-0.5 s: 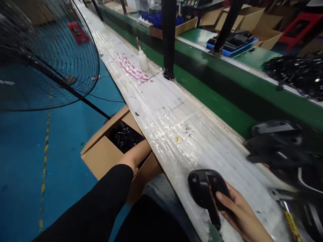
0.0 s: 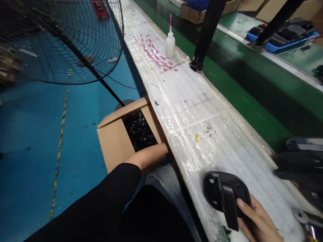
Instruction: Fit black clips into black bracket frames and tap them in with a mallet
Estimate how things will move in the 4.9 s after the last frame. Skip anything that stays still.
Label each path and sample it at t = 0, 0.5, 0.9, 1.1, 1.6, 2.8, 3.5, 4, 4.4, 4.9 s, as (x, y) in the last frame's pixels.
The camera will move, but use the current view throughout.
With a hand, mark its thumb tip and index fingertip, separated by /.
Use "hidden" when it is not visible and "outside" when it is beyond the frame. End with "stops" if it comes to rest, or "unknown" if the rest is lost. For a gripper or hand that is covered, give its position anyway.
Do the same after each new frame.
black bracket frame: (227, 193) (229, 198) (231, 201) (233, 201) (232, 200) (232, 199) (230, 198) (232, 200) (233, 201) (242, 204)
black U-shaped clip: (229, 202) (228, 206) (227, 205) (226, 205) (225, 205) (224, 203) (223, 201) (224, 202) (225, 203) (235, 205)
bunch of black clips: hidden hidden hidden hidden hidden hidden (135, 125) (131, 114) (143, 99) (256, 136)
cardboard box of clips: hidden (135, 144) (135, 151) (132, 150) (139, 152) stops
right hand: (235, 196)/(225, 184) (236, 201)/(230, 196) (236, 203)/(231, 199) (237, 203)/(231, 201) (240, 204)/(231, 202) (239, 201)/(230, 198) (237, 199)/(230, 199) (239, 201)/(231, 199) (242, 203)/(231, 199) (256, 212)/(241, 199)

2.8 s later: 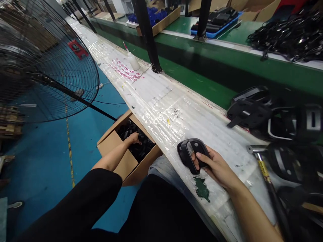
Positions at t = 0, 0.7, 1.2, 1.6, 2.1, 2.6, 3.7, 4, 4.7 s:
black bracket frame: (193, 153) (192, 154) (192, 153) (193, 154) (197, 152) (236, 145) outside outside outside
black U-shaped clip: (188, 158) (188, 157) (188, 157) (188, 157) (192, 155) (227, 147) outside hidden outside
bunch of black clips: hidden (126, 131) (118, 123) (115, 107) (200, 104) (210, 103) (199, 102) stops
left hand: (141, 140)/(140, 137) (131, 133)/(129, 132) (122, 122)/(119, 120) (120, 110)/(115, 105) (199, 106)/(206, 102) (217, 94)/(218, 92) outside outside outside
right hand: (195, 152)/(194, 154) (195, 152)/(194, 155) (195, 152)/(194, 154) (196, 152)/(194, 154) (201, 153)/(200, 151) (244, 143)/(238, 147) unknown

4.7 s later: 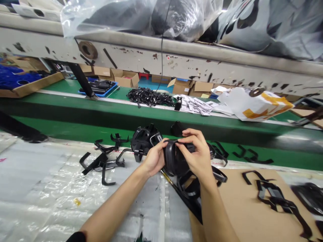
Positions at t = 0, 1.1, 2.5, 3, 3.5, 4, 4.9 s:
black bracket frame: (175, 159) (172, 160) (183, 145) (160, 148) (182, 170) (185, 189) (173, 180)
black U-shaped clip: (183, 143) (166, 142) (167, 136) (167, 155) (157, 168) (151, 186) (146, 171)
left hand: (169, 142)/(170, 145) (169, 144)/(166, 145) (163, 132)/(166, 149) (168, 139)/(167, 147) (169, 148)/(169, 140) (167, 156)/(169, 152) (165, 150)/(169, 142)
right hand: (179, 141)/(179, 142) (177, 144)/(182, 142) (172, 149)/(178, 126) (175, 159)/(190, 124) (171, 151)/(170, 145) (169, 162)/(170, 155) (174, 154)/(170, 149)

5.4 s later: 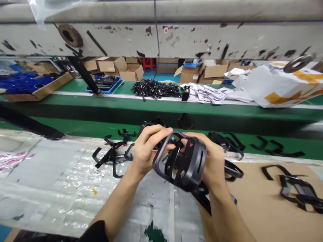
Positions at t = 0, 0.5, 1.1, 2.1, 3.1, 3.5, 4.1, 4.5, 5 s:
black bracket frame: (189, 163) (155, 154) (158, 173) (158, 173) (160, 175) (153, 171) (162, 176) (170, 171) (163, 167)
black U-shaped clip: (159, 155) (142, 152) (149, 168) (151, 167) (153, 168) (144, 161) (149, 174) (156, 166) (154, 168)
yellow-tipped mallet: (194, 195) (194, 195) (180, 178) (175, 190) (180, 189) (193, 185) (170, 159) (172, 169) (179, 189)
left hand: (174, 146)/(173, 131) (140, 149)/(131, 164) (153, 155)/(149, 166) (159, 160)/(150, 170) (160, 161)/(150, 172) (150, 152)/(142, 164) (144, 170)/(148, 164) (160, 193)/(157, 190) (161, 162)/(152, 173)
right hand: (184, 143)/(182, 138) (175, 197)/(174, 201) (190, 189)/(190, 188) (188, 205)/(187, 206) (185, 214)/(184, 225) (194, 211)/(194, 213) (170, 171)/(176, 181) (179, 181)/(177, 190) (189, 211)/(183, 208)

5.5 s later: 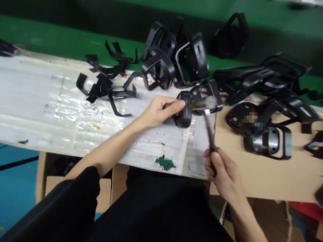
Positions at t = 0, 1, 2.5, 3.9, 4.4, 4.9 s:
black bracket frame: (184, 110) (178, 111) (177, 119) (182, 151) (171, 135) (189, 157)
black U-shaped clip: (169, 107) (165, 105) (166, 109) (149, 151) (157, 117) (158, 106)
yellow-tipped mallet: (209, 129) (200, 133) (187, 144) (199, 140) (199, 99) (199, 97)
left hand: (191, 103)/(167, 115) (184, 96)/(162, 111) (183, 96)/(163, 113) (178, 155)/(141, 149) (165, 107)/(145, 117) unknown
right hand: (214, 152)/(205, 157) (203, 152)/(199, 163) (206, 165)/(199, 172) (206, 159)/(199, 163) (182, 136)/(186, 137) (182, 134)/(184, 128)

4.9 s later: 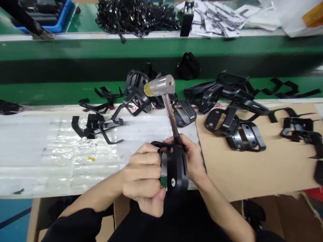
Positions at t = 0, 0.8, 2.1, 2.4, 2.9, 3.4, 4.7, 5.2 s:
black bracket frame: (176, 168) (152, 125) (153, 130) (154, 131) (153, 133) (141, 139) (169, 121) (174, 119)
black U-shaped clip: (136, 132) (138, 121) (143, 125) (144, 125) (143, 127) (126, 127) (151, 131) (155, 127)
yellow-tipped mallet: (171, 116) (188, 126) (195, 134) (200, 132) (186, 143) (198, 141) (193, 104) (198, 103)
right hand: (165, 149)/(166, 143) (191, 143)/(185, 148) (195, 157)/(195, 151) (195, 157)/(194, 151) (189, 161)/(190, 158) (201, 164)/(196, 163) (175, 138)/(181, 131) (175, 136)/(182, 136)

